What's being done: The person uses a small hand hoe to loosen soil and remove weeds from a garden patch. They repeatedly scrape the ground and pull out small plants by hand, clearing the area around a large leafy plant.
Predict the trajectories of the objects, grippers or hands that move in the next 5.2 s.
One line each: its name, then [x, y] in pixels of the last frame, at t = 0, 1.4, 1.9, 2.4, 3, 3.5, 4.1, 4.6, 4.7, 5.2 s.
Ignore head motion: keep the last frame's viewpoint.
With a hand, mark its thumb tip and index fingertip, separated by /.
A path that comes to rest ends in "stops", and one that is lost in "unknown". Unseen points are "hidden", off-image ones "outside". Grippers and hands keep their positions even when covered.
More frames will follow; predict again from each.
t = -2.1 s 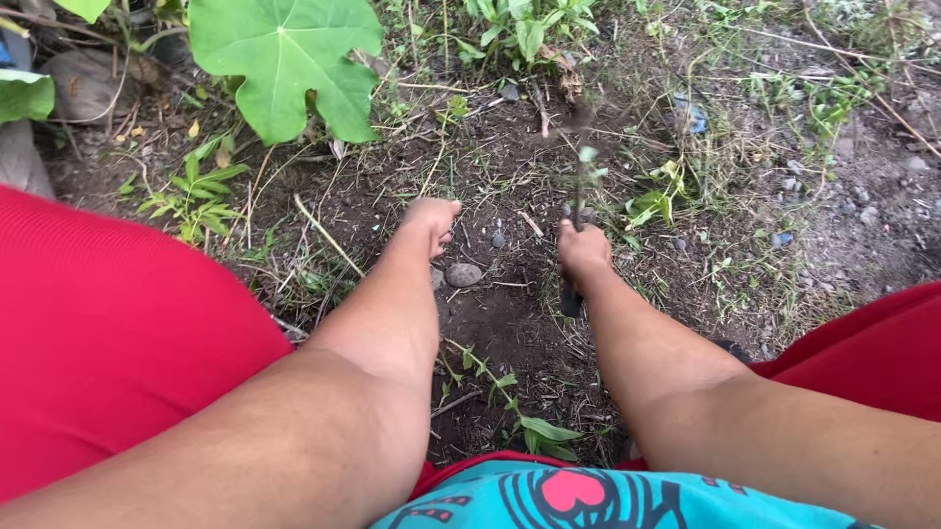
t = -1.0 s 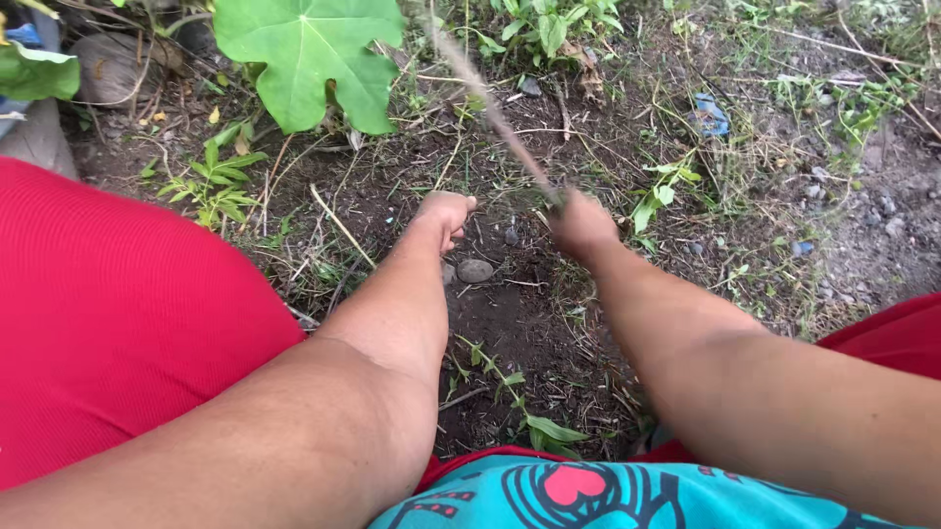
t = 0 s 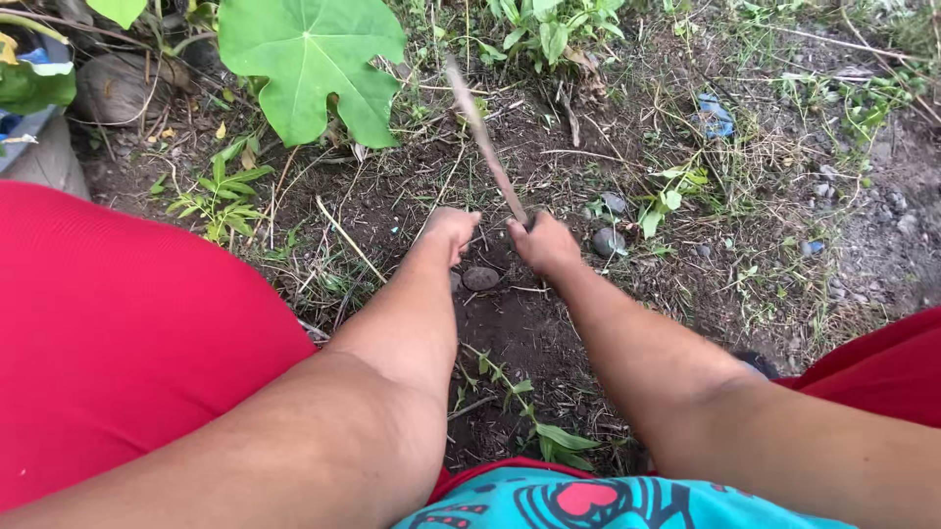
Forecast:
machete with black handle: [491, 159] [511, 159] [512, 204] [502, 179] [566, 236] [559, 222] [540, 199] [580, 221] [539, 175] [609, 256]
leafy plant with pink flower: [553, 29] [553, 29] [529, 44] [520, 45] [582, 99] [894, 199] [888, 209] stops
left hand: [475, 214]/[464, 222] [456, 209]/[450, 217] [449, 215]/[443, 218] [443, 217]/[438, 222] [461, 214]/[453, 219] [481, 214]/[471, 219] [466, 216]/[454, 219] [462, 221]/[455, 228] [460, 222]/[453, 229] [460, 228]/[454, 235]
right hand: [512, 222]/[535, 230] [527, 197]/[548, 202] [515, 250]/[533, 268] [523, 207]/[554, 215] [546, 188]/[557, 217] [551, 200]/[554, 229] [521, 200]/[547, 211] [577, 214]/[572, 243] [536, 212]/[549, 235] [628, 231]/[615, 258]

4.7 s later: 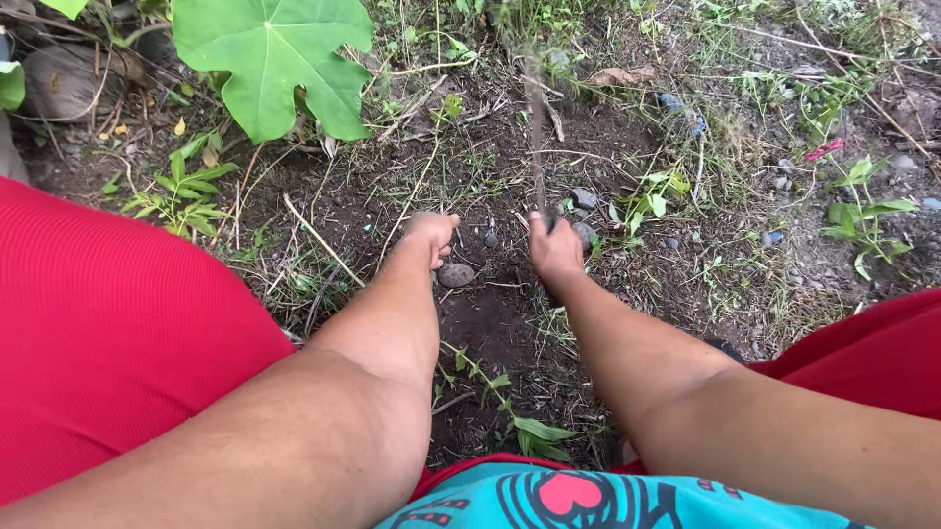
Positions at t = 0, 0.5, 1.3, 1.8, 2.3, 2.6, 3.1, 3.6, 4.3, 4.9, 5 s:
machete with black handle: [538, 176] [603, 258] [518, 184] [514, 185] [654, 232] [478, 173] [508, 236] [517, 236] [511, 244] [524, 257] [504, 250]
left hand: [457, 220]/[450, 227] [457, 226]/[451, 233] [412, 227]/[385, 239] [396, 232]/[378, 254] [403, 236]/[383, 254] [407, 236]/[387, 253] [412, 236]/[390, 250] [411, 236]/[388, 248] [407, 238]/[384, 247] [423, 230]/[398, 232] [427, 231]/[402, 233]
right hand: [534, 212]/[546, 236] [622, 234]/[608, 261] [542, 247]/[565, 257] [544, 247]/[566, 256] [666, 224]/[642, 247] [506, 237]/[525, 251] [530, 278]/[555, 282] [520, 281]/[536, 312] [525, 297]/[550, 312] [528, 304]/[544, 334] [519, 283]/[530, 314]

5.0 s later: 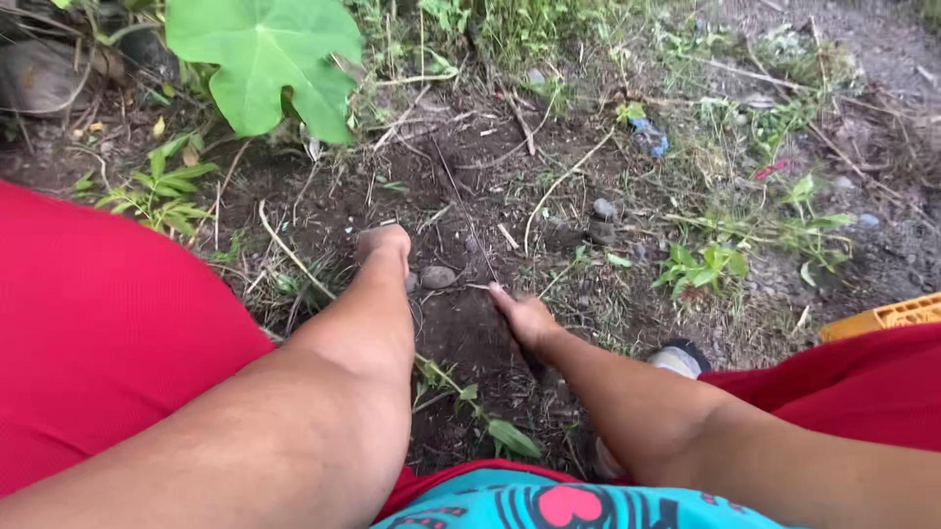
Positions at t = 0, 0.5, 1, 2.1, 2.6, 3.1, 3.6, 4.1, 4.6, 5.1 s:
machete with black handle: [482, 257] [496, 257] [403, 130] [551, 277] [547, 250] [470, 203] [447, 219] [448, 196] [447, 187] [474, 190]
thin stringy weed bunch: hidden hidden hidden hidden hidden [323, 188] [323, 188] [335, 162] [365, 132] [434, 195]
left hand: [404, 239]/[378, 241] [400, 245]/[375, 243] [403, 248]/[379, 242] [412, 252]/[389, 241] [415, 249]/[393, 236] [378, 238]/[344, 230] [330, 220]/[296, 203] [345, 193]/[330, 178] [379, 180]/[379, 184] [493, 338]/[487, 337]
right hand: [498, 290]/[508, 320] [490, 314]/[507, 322] [427, 236]/[456, 240] [548, 268]/[549, 285] [507, 245]/[533, 243] [532, 273]/[538, 263] [517, 284]/[521, 272] [439, 253]/[455, 257] [428, 224]/[439, 239] [455, 225]/[466, 235]

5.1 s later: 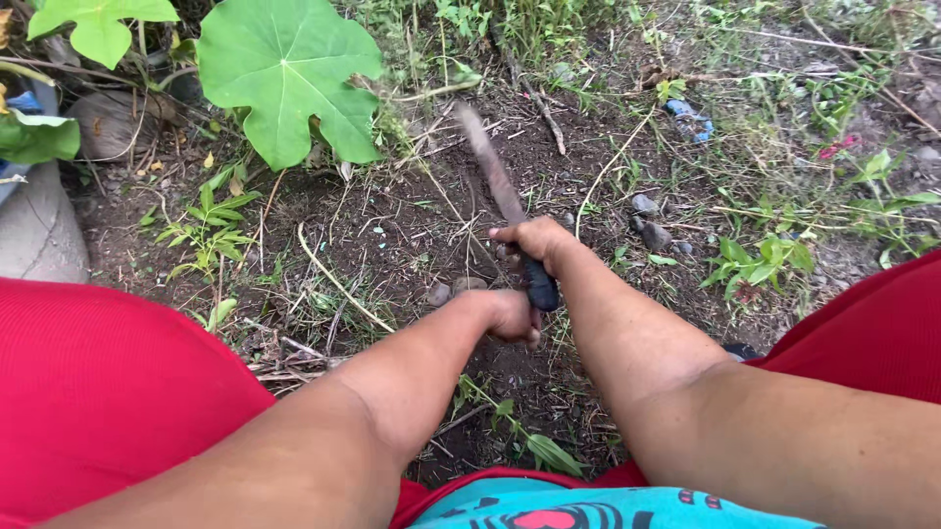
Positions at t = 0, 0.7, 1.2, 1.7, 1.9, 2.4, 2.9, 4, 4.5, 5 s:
machete with black handle: [506, 198] [604, 247] [576, 212] [632, 203] [660, 225] [566, 203] [600, 163] [565, 165] [554, 178] [581, 210]
thin stringy weed bunch: [456, 213] [518, 216] [524, 224] [567, 221] [615, 253] [585, 227] [566, 223] [534, 233] [527, 230] [468, 187]
left hand: [533, 342]/[528, 341] [520, 231]/[536, 203] [568, 232]/[573, 244] [526, 174]/[521, 184] [477, 191]/[494, 148] [588, 237]/[586, 254] [571, 230]/[574, 247] [540, 209]/[500, 223] [561, 203]/[541, 212] [492, 164]/[467, 176]
right hand: [489, 234]/[500, 243] [598, 301]/[605, 309] [552, 251]/[559, 250] [601, 227]/[602, 224] [631, 259]/[630, 258] [551, 238]/[543, 239] [563, 190]/[552, 170] [580, 209]/[592, 203] [550, 220]/[567, 224] [573, 233]/[582, 256]

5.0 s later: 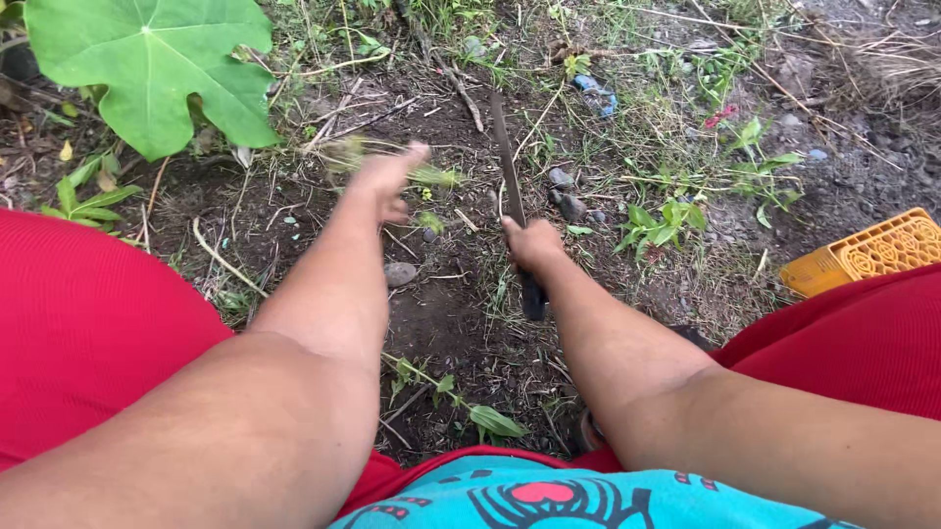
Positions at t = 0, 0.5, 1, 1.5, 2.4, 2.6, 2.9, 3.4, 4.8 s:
machete with black handle: [515, 198] [614, 227] [602, 205] [562, 192] [500, 241] [575, 200] [498, 269] [511, 232] [604, 123]
thin stringy weed bunch: [397, 176] [421, 191] [421, 185] [423, 182] [413, 199] [416, 200] [414, 200] [408, 210] [440, 198]
left hand: [423, 151]/[397, 164] [444, 207]/[414, 190] [444, 208]/[417, 197] [447, 201]/[423, 201] [438, 214]/[419, 216] [440, 219]/[421, 221] [444, 218]/[426, 220] [435, 236]/[414, 236] [473, 192]/[443, 180]
right hand: [508, 221]/[517, 244] [591, 227]/[581, 247] [585, 213]/[570, 232] [555, 208]/[543, 234] [506, 258]/[507, 288] [567, 213]/[546, 235] [506, 284]/[509, 312] [519, 246]/[518, 277] [530, 158]/[537, 163]

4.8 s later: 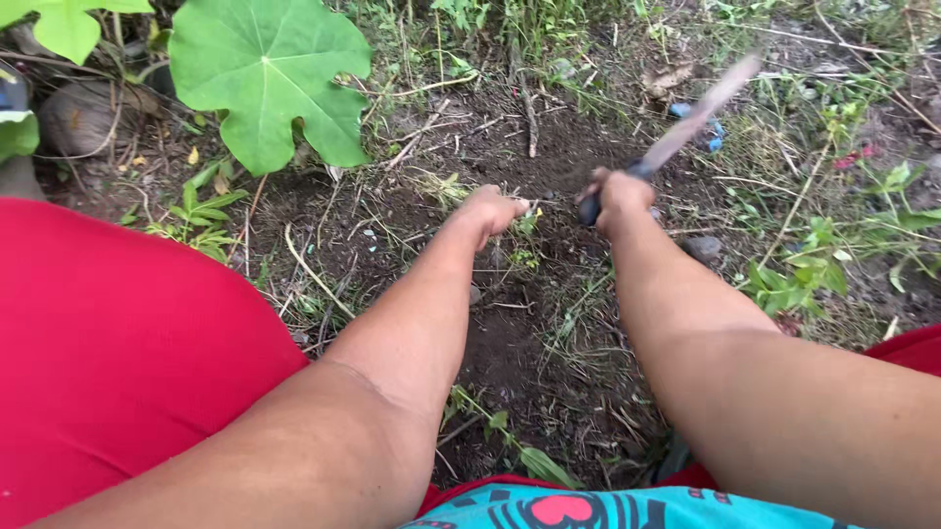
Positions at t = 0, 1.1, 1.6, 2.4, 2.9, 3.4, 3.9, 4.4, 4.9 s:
machete with black handle: [670, 140] [543, 211] [543, 199] [701, 180] [666, 188] [564, 205] [517, 147] [661, 177] [561, 140]
thin stringy weed bunch: [493, 213] [485, 232] [496, 216] [500, 214] [495, 214] [490, 211] [485, 205] [488, 197] [477, 209]
thick brown stick: [526, 100] [526, 100] [526, 100] [526, 100] [526, 100] [505, 101] [549, 101] [660, 65] [663, 91]
left hand: [526, 208]/[497, 195] [528, 204]/[505, 196] [537, 187]/[514, 176] [534, 174]/[511, 168] [526, 176]/[497, 175] [522, 173]/[496, 172] [517, 165]/[492, 164] [515, 159]/[490, 156] [501, 176]/[474, 170]
right hand: [588, 174]/[596, 179] [538, 273]/[547, 270] [552, 269]/[559, 263] [614, 214]/[618, 212] [602, 225]/[604, 227] [558, 275]/[566, 265] [518, 223]/[539, 221] [611, 195]/[623, 207] [549, 178]/[565, 192]

